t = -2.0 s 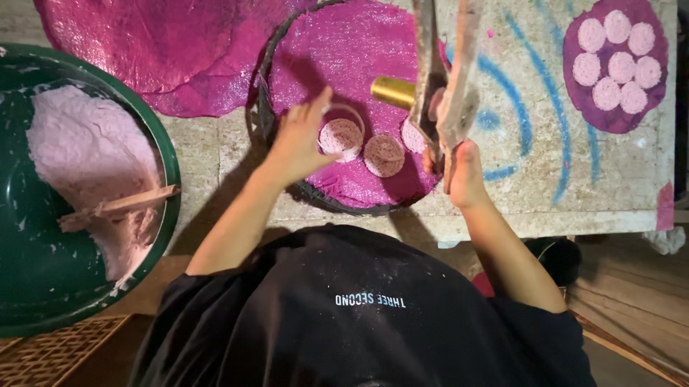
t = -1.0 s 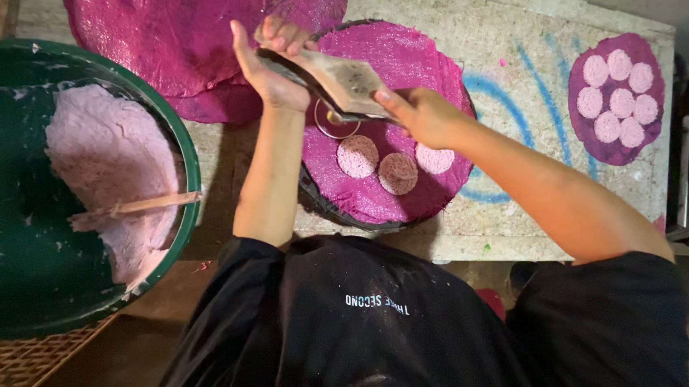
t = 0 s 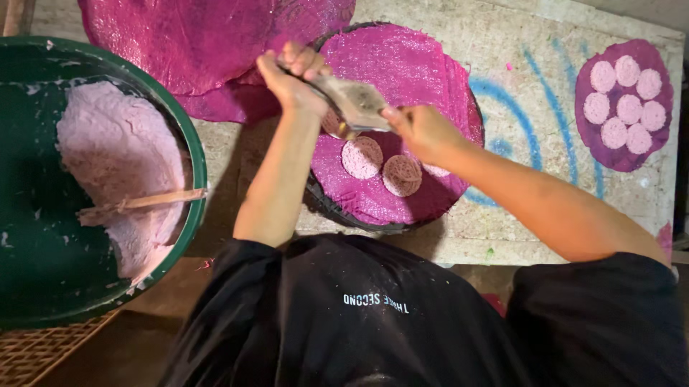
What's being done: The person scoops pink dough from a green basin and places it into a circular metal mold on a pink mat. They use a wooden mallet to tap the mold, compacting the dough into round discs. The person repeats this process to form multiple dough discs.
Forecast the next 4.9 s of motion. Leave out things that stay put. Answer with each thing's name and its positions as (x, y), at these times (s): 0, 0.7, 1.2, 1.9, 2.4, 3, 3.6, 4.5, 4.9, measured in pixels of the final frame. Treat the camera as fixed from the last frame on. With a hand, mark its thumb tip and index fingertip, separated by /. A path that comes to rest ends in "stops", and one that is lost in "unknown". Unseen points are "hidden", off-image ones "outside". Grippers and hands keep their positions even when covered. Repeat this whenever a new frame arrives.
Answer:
wooden press half with brass cylinder: (340, 118) (324, 262) (213, 324) outside outside outside (33, 237) outside outside
wooden press half with white plunger: (357, 101) (411, 296) (363, 367) outside outside outside (48, 132) outside outside
wooden dough spatula: (146, 203) (146, 203) (146, 203) hidden hidden (122, 201) (76, 225) (58, 229) (66, 178)
left hand: (268, 46)/(293, 64) (363, 268)/(382, 237) (245, 269)/(260, 279) outside outside outside (79, 211)/(67, 196) outside outside
right hand: (384, 109)/(396, 132) (458, 291)/(468, 226) (412, 362)/(418, 311) (141, 173)/(122, 162) (143, 191)/(131, 184) (158, 199)/(153, 195) (114, 229)/(103, 220) (105, 234)/(54, 215) (120, 192)/(82, 168)

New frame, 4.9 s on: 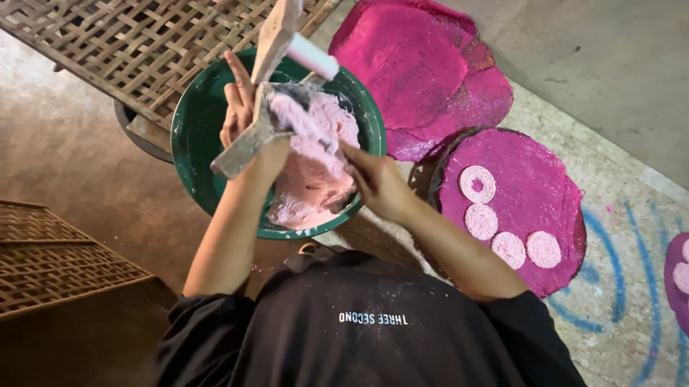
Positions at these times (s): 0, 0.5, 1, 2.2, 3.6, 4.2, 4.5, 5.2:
wooden press half with brass cylinder: (269, 124) (326, 146) (426, 219) (498, 183) (603, 242) (623, 284) (619, 289) (601, 258)
wooden press half with white plunger: (285, 38) (399, 69) (543, 262) (522, 179) (637, 271) (655, 321) (652, 326) (632, 285)
thin white ring mold: (477, 184) (477, 184) (477, 184) (477, 184) (477, 184) (477, 184) (476, 229) (460, 189)
wooden dough spatula: (326, 143) (346, 181) stops
round black tray with pink mat: (508, 212) (508, 212) (508, 212) (508, 212) (485, 223) (508, 213) stops
left hand: (287, 108)/(234, 64) (345, 182)/(362, 157) (448, 252)/(450, 231) (480, 107)/(493, 117) (424, 182)/(427, 171) (453, 239)/(456, 183) (462, 252)/(482, 196) (456, 200)/(458, 158)
right hand: (350, 167)/(342, 142) (438, 144)/(418, 82) (540, 282)/(573, 256) (545, 205)/(521, 238) (626, 308)/(564, 266) (634, 352)/(574, 300) (629, 358)/(575, 305) (622, 323)/(564, 281)

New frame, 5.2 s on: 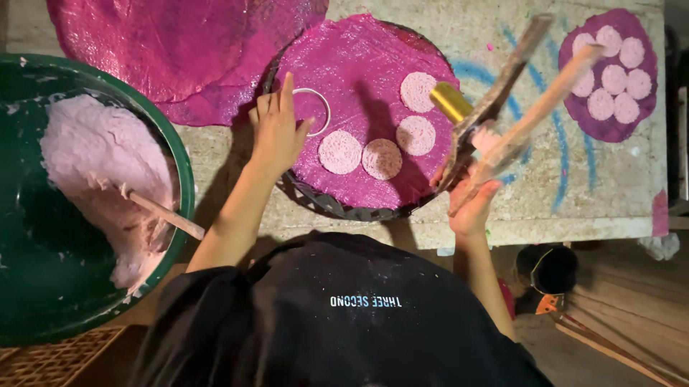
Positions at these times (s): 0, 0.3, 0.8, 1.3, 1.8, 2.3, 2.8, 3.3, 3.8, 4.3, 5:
wooden press half with brass cylinder: (476, 120) (358, 120) (296, 110) (306, 99) (311, 109) (299, 94) (389, 76) (522, 155) (526, 166) (287, 350) outside
wooden press half with white plunger: (511, 138) (395, 99) (313, 84) (325, 77) (328, 87) (316, 76) (425, 70) (554, 158) (555, 172) (357, 364) outside
thin white ring mold: (308, 112) (305, 117) (305, 117) (305, 117) (305, 117) (305, 117) (307, 116) (355, 93) (371, 103) (365, 124) (365, 124)
left hand: (315, 123)/(285, 73) (286, 73)/(303, 38) (186, 34)/(218, 39) (219, 28)/(240, 35) (228, 39)/(249, 49) (200, 18)/(233, 29) (306, 145)/(300, 81) (355, 121)/(364, 59) (376, 96)/(366, 67) (393, 348)/(396, 335) outside/(66, 374)
right hand: (505, 189)/(452, 158) (430, 130)/(386, 150) (347, 91)/(365, 133) (354, 89)/(370, 114) (358, 94)/(380, 129) (347, 84)/(360, 104) (452, 125)/(414, 138) (542, 205)/(496, 187) (539, 216)/(492, 202) (401, 362)/(413, 302) (225, 383)/(213, 346)

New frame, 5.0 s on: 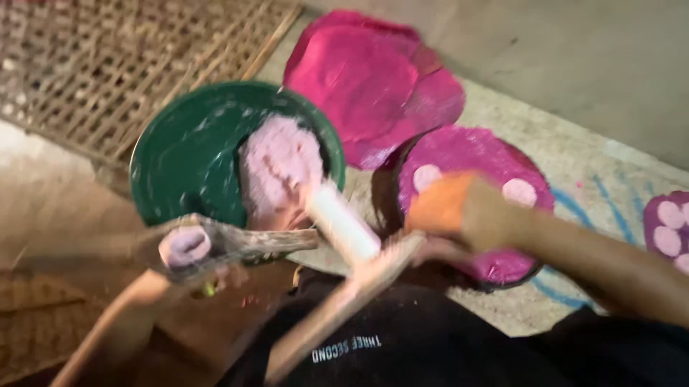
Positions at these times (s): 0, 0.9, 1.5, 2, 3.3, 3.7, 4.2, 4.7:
wooden press half with brass cylinder: (194, 247) (167, 230) (169, 224) (214, 212) (225, 186) (189, 179) (198, 160) (185, 150)
wooden press half with white plunger: (361, 269) (176, 155) (175, 150) (262, 126) (287, 107) (208, 83) (184, 62) (215, 66)
wooden dough spatula: hidden hidden (266, 220) (300, 183) (278, 170) (234, 126) (264, 140) (279, 198)
left hand: (228, 265)/(265, 247) (205, 199)/(168, 182) (201, 191)/(178, 179) (243, 186)/(221, 166) (269, 173)/(249, 142) (209, 140)/(179, 122) (217, 140)/(196, 126) (224, 172)/(225, 145)
right hand: (412, 265)/(412, 236) (274, 175)/(271, 165) (298, 221)/(264, 216) (337, 180)/(324, 178) (295, 185)/(291, 170) (291, 158)/(270, 129) (293, 164)/(281, 138) (293, 164)/(287, 115)

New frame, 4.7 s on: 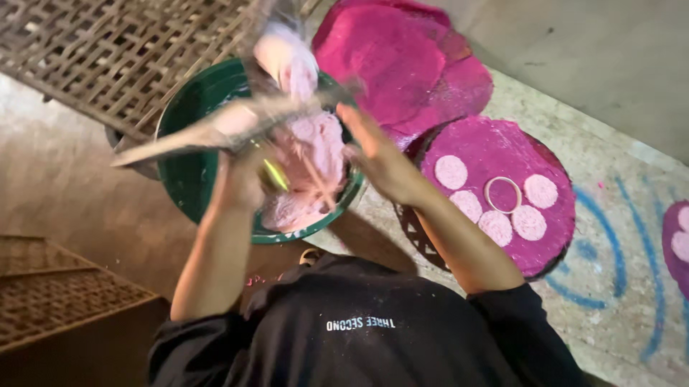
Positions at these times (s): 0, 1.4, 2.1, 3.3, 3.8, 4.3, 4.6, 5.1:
wooden press half with brass cylinder: (242, 129) (570, 233) (519, 194) (529, 184) (540, 163) (660, 228) (672, 256) (589, 211)
wooden press half with white plunger: (280, 48) (615, 230) (545, 188) (554, 182) (576, 180) outside outside (624, 228)
thin white ring mold: (503, 195) (503, 195) (503, 195) (503, 195) (503, 195) (522, 200) (507, 168) (505, 169)
left hand: (277, 154)/(280, 127) (542, 157)/(588, 146) (481, 126)/(494, 128) (498, 118)/(515, 124) (490, 132)/(500, 130) (507, 212)/(518, 166) (503, 192)/(494, 139) (493, 189)/(495, 148)
right hand: (342, 152)/(341, 102) (642, 258)/(575, 276) (581, 205)/(545, 233) (585, 200)/(568, 234) (609, 218)/(560, 220) outside/(652, 248) outside/(648, 274) (645, 271)/(573, 247)

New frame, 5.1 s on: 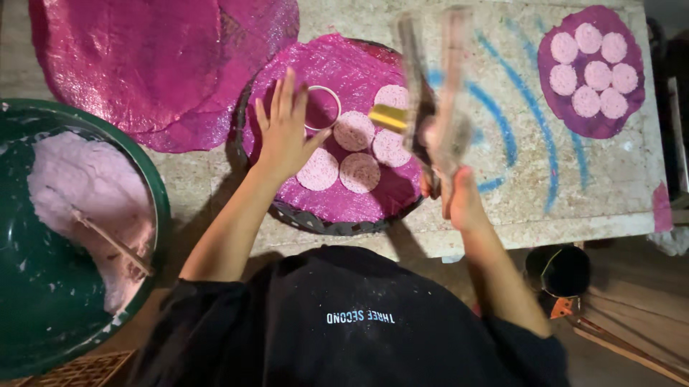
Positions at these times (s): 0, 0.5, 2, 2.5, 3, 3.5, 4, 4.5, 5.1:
wooden press half with brass cylinder: (415, 118) (321, 101) (314, 91) (318, 78) (379, 62) (450, 107) (492, 140) (336, 217) outside
wooden press half with white plunger: (450, 124) (339, 79) (328, 71) (339, 60) (402, 59) (473, 110) (515, 146) (371, 212) outside
thin white ring mold: (320, 108) (313, 109) (313, 109) (313, 109) (309, 106) (316, 109) (350, 78) (332, 84) (332, 84)
left hand: (326, 131)/(304, 83) (222, 22)/(255, 35) (230, 25)/(247, 37) (279, 55)/(306, 76) (289, 124)/(296, 96) (321, 137)/(308, 74) (353, 102)/(346, 38) (375, 224)/(384, 206) outside
right hand: (472, 169)/(420, 158) (371, 85)/(383, 123) (352, 78)/(371, 104) (369, 73)/(384, 101) (423, 86)/(403, 119) (480, 146)/(443, 155) (512, 185)/(473, 177) (403, 258)/(411, 213) outside

